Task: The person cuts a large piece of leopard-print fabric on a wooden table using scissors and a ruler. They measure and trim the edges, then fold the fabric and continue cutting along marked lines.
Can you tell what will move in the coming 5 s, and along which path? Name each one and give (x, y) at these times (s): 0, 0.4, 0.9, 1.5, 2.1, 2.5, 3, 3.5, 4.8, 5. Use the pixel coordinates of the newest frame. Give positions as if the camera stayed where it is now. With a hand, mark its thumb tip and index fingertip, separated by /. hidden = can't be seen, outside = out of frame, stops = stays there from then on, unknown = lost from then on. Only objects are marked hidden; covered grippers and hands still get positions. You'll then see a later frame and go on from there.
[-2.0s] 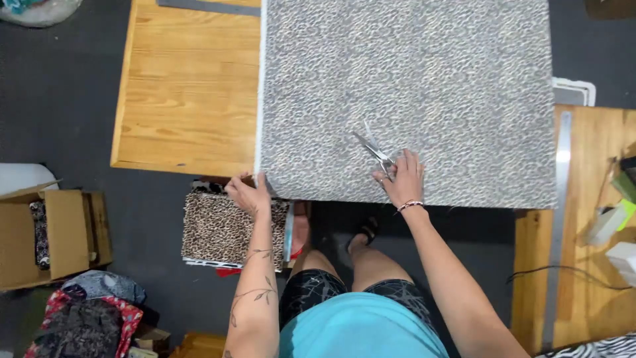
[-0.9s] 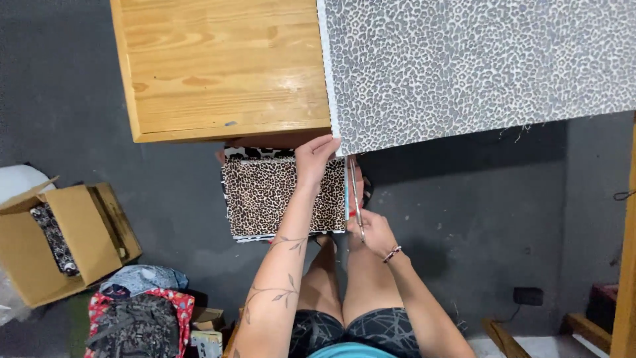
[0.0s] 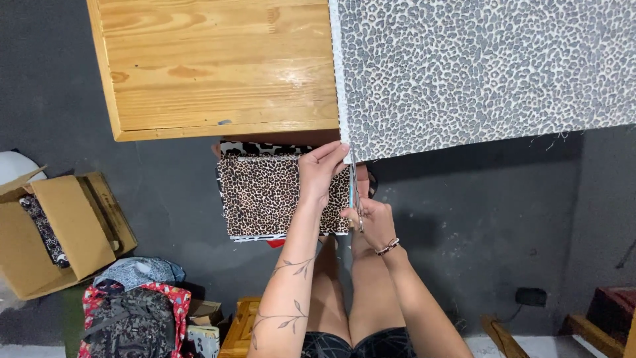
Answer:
large pale leopard-print fabric: (487, 70) (487, 67) (480, 61) (480, 64) (481, 60) (495, 49) (506, 37) (515, 25) (514, 11) (514, 4)
metal scissors: (357, 195) (359, 190) (360, 181) (355, 185) (355, 184) (355, 177) (357, 172) (357, 163) (357, 136) (356, 128)
left hand: (348, 147)/(341, 142) (348, 146)/(342, 141) (349, 145)/(343, 141) (347, 146)/(341, 142) (346, 146)/(341, 143) (348, 148)/(342, 144) (349, 147)/(344, 144) (350, 150)/(343, 146) (348, 96)/(343, 99) (348, 95)/(342, 98)
right hand: (338, 210)/(355, 221) (341, 209)/(356, 218) (344, 198)/(360, 209) (335, 198)/(351, 211) (336, 195)/(352, 211) (336, 187)/(353, 205) (339, 185)/(354, 203) (339, 172)/(357, 194) (336, 150)/(347, 172) (334, 138)/(347, 160)

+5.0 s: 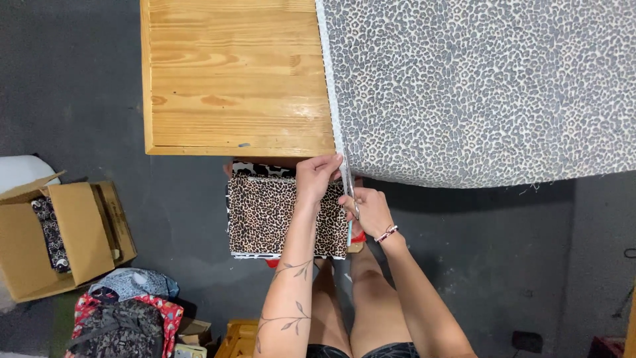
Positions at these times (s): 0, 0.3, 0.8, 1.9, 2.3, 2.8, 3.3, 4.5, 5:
large pale leopard-print fabric: (479, 87) (478, 85) (480, 71) (474, 63) (479, 58) (486, 44) (485, 39) (484, 27) (479, 19)
metal scissors: (351, 187) (350, 186) (349, 177) (347, 157) (347, 156) (346, 142) (346, 142) (342, 125) (342, 113)
left hand: (343, 155)/(338, 155) (343, 155)/(339, 155) (342, 156)/(338, 156) (336, 160)/(334, 159) (329, 109)/(323, 111) (337, 100)/(331, 100) (336, 102)/(331, 103) (335, 104)/(330, 104) (332, 108)/(330, 104)
right hand: (332, 197)/(344, 214) (333, 197)/(347, 217) (332, 183)/(346, 204) (330, 159)/(342, 185) (330, 161)/(349, 184) (328, 145)/(343, 171) (328, 148)/(346, 174) (325, 123)/(340, 153) (325, 117)/(340, 145)

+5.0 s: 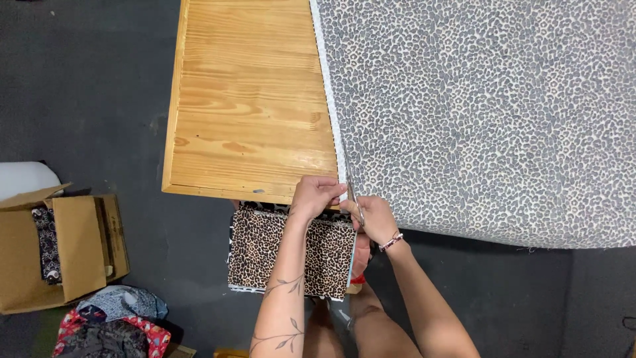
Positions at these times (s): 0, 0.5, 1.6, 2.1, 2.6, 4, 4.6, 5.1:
large pale leopard-print fabric: (481, 117) (476, 110) (470, 91) (472, 80) (468, 76) (458, 58) stops
metal scissors: (355, 196) (352, 183) (350, 165) (351, 164) (354, 165) (345, 128) (342, 125) (341, 116)
left hand: (345, 188)/(342, 183) (342, 188)/(342, 186) (339, 190)/(336, 193) (338, 176)/(335, 174) (337, 116)/(336, 118) (336, 114)/(333, 115) (334, 118)/(332, 118) (331, 118)/(329, 116)
right hand: (339, 200)/(353, 225) (337, 188)/(352, 212) (335, 170)/(351, 193) (336, 170)/(353, 191) (339, 169)/(356, 188) (330, 132)/(344, 155) (329, 127)/(345, 152) (326, 120)/(343, 141)

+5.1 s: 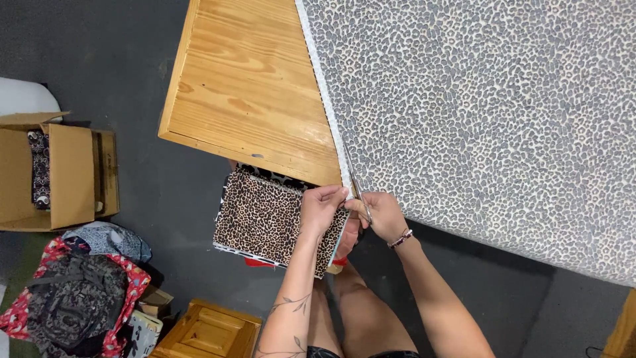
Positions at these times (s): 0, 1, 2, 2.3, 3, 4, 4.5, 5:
large pale leopard-print fabric: (477, 121) (471, 108) (490, 110) (518, 103) (487, 73) (486, 123) (488, 125) (486, 111)
metal scissors: (359, 193) (350, 167) (350, 168) (490, 188) (510, 174) (493, 133) (504, 145) (517, 170)
left hand: (347, 188)/(344, 183) (346, 190)/(343, 187) (334, 190)/(334, 189) (313, 172)/(302, 170) (294, 132)/(277, 126) (335, 210)/(327, 200) (338, 189)/(338, 194) (341, 192)/(340, 192)
right hand: (344, 199)/(364, 219) (335, 171)/(353, 197) (345, 174)/(353, 198) (457, 192)/(464, 192) (491, 191)/(519, 184) (477, 156)/(511, 133) (493, 163)/(526, 132) (503, 187)/(534, 175)

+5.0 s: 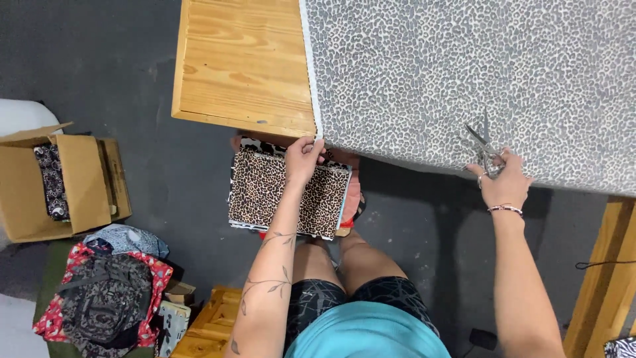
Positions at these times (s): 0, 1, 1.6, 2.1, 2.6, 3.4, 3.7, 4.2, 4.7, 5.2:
large pale leopard-print fabric: (472, 87) (439, 89) (414, 96) (402, 96) (403, 90) (401, 88) (407, 93) (415, 104) (423, 90) (425, 84)
metal scissors: (487, 152) (333, 180) (331, 168) (335, 159) (335, 132) (333, 147) (331, 174) (388, 187) (409, 64) (423, 57)
left hand: (322, 140)/(322, 142) (316, 130)/(319, 132) (318, 104)/(322, 112) (328, 74)/(324, 81) (331, 63)/(328, 73) (331, 62)/(333, 66) (340, 106)/(343, 100) (325, 117)/(326, 128) (323, 116)/(340, 127) (339, 96)/(344, 97)
right hand: (471, 165)/(500, 160) (321, 196)/(326, 209) (316, 193)/(321, 195) (328, 185)/(328, 186) (315, 161)/(327, 166) (318, 169)/(327, 173) (314, 196)/(327, 197) (355, 181)/(362, 188) (387, 77)/(430, 54) (403, 66)/(421, 64)

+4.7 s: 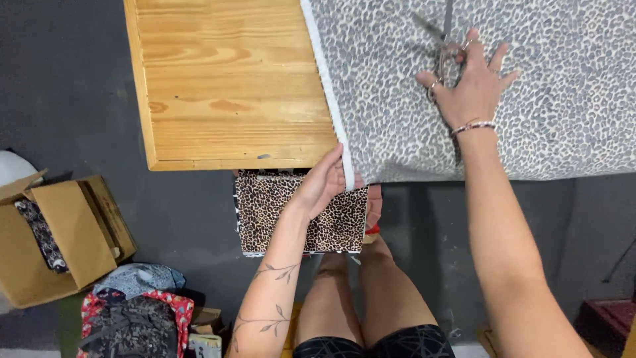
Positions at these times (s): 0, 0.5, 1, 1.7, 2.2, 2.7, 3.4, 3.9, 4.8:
large pale leopard-print fabric: (477, 89) (479, 81) (477, 87) (478, 79) (478, 78) (480, 78) (482, 77) (481, 76) (488, 80)
metal scissors: (445, 52) (466, 39) (363, 187) (363, 169) (363, 169) (364, 168) (362, 161) (362, 160) (368, 189)
left hand: (342, 146)/(364, 152) (360, 115)/(361, 109) (349, 101)/(357, 113) (353, 100)/(354, 114) (350, 102)/(354, 114) (350, 104)/(355, 116) (349, 104)/(354, 116) (348, 106)/(352, 119) (350, 113)/(351, 115)
right hand: (417, 74)/(473, 32) (436, 55)/(465, 49) (354, 226)/(356, 218) (347, 199)/(360, 209) (347, 198)/(361, 211) (349, 195)/(366, 211) (346, 183)/(362, 201) (348, 180)/(367, 201) (357, 224)/(375, 234)

